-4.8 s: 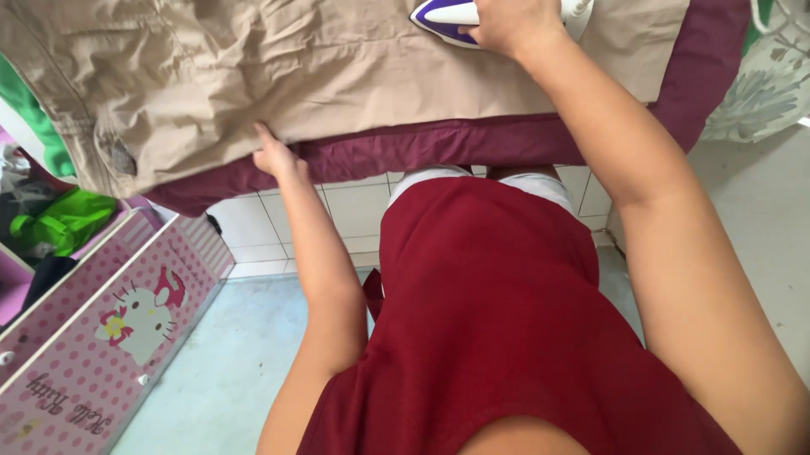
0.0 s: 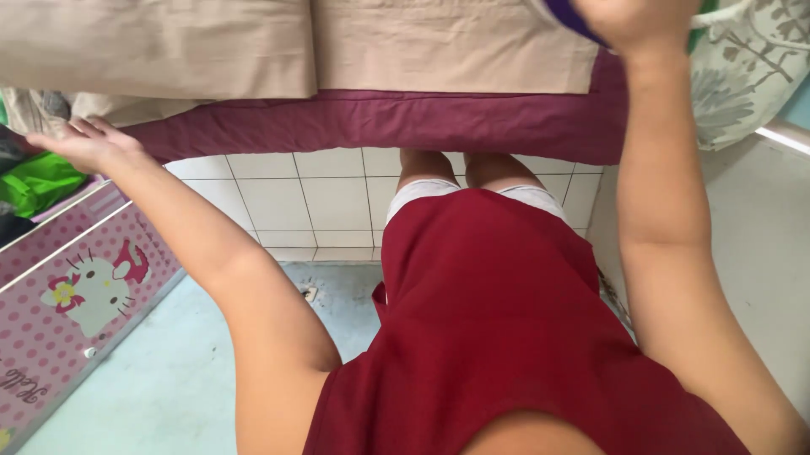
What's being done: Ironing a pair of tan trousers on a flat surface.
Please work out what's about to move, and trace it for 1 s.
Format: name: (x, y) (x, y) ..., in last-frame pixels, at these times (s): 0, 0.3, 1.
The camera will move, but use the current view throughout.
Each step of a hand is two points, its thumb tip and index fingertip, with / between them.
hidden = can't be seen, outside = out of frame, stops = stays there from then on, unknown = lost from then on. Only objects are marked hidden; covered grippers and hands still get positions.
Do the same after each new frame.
purple and white iron: hidden (474, 37) (512, 52)
tan trousers: (291, 45) (300, 59) (300, 60)
left hand: (37, 131)/(70, 120) (186, 91)/(210, 99) (197, 76)/(211, 77)

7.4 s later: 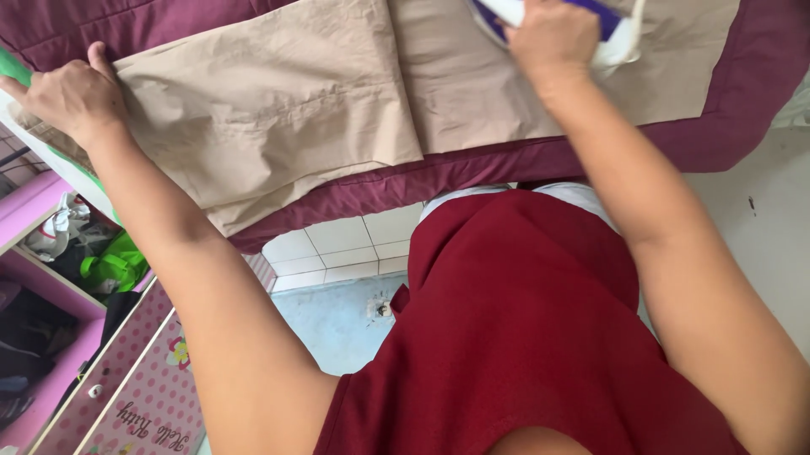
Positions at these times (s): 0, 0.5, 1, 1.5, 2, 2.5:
purple and white iron: (557, 23) (531, 39) (507, 55) (529, 103) (690, 90) (718, 91)
tan trousers: (373, 88) (375, 88) (381, 99) (382, 103) (398, 114) (398, 114)
left hand: (94, 53)/(85, 84) (179, 149)/(153, 207) (231, 176)/(247, 178) (239, 176)/(255, 177) (299, 153)/(277, 194) (552, 155)/(518, 107)

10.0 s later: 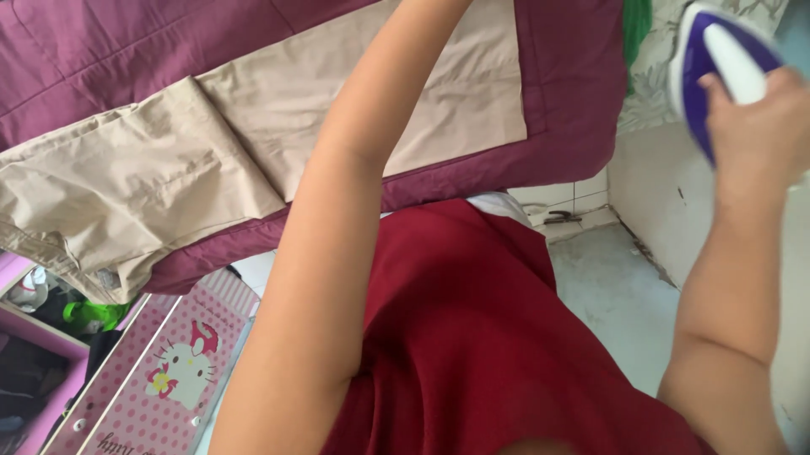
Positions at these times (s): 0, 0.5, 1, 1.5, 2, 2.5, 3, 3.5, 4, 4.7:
purple and white iron: (740, 91) (526, 91) (523, 30) outside (480, 19) (429, 19) (367, 34) (401, 30) (432, 27) (532, 68)
tan trousers: (247, 142) (247, 142) (247, 142) (247, 142) (247, 142) (247, 142) (247, 142) (247, 142) (252, 109) (263, 123)
right hand: (708, 87)/(758, 89) (496, 82)/(530, 90) (485, 28)/(517, 22) (515, 15)/(532, 13) (453, 29)/(468, 24) (408, 37)/(420, 34) (352, 52)/(356, 46) unknown

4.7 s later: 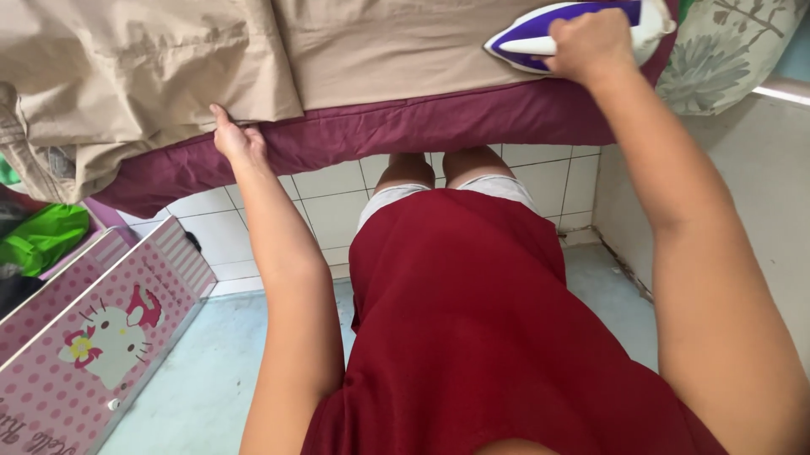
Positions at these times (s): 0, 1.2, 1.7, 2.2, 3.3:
purple and white iron: (576, 35) hidden hidden (585, 49) (445, 88)
left hand: (212, 104)/(224, 102) (214, 101)/(226, 98) (221, 111)/(231, 104) (230, 117)/(239, 110) (119, 124)/(120, 158)

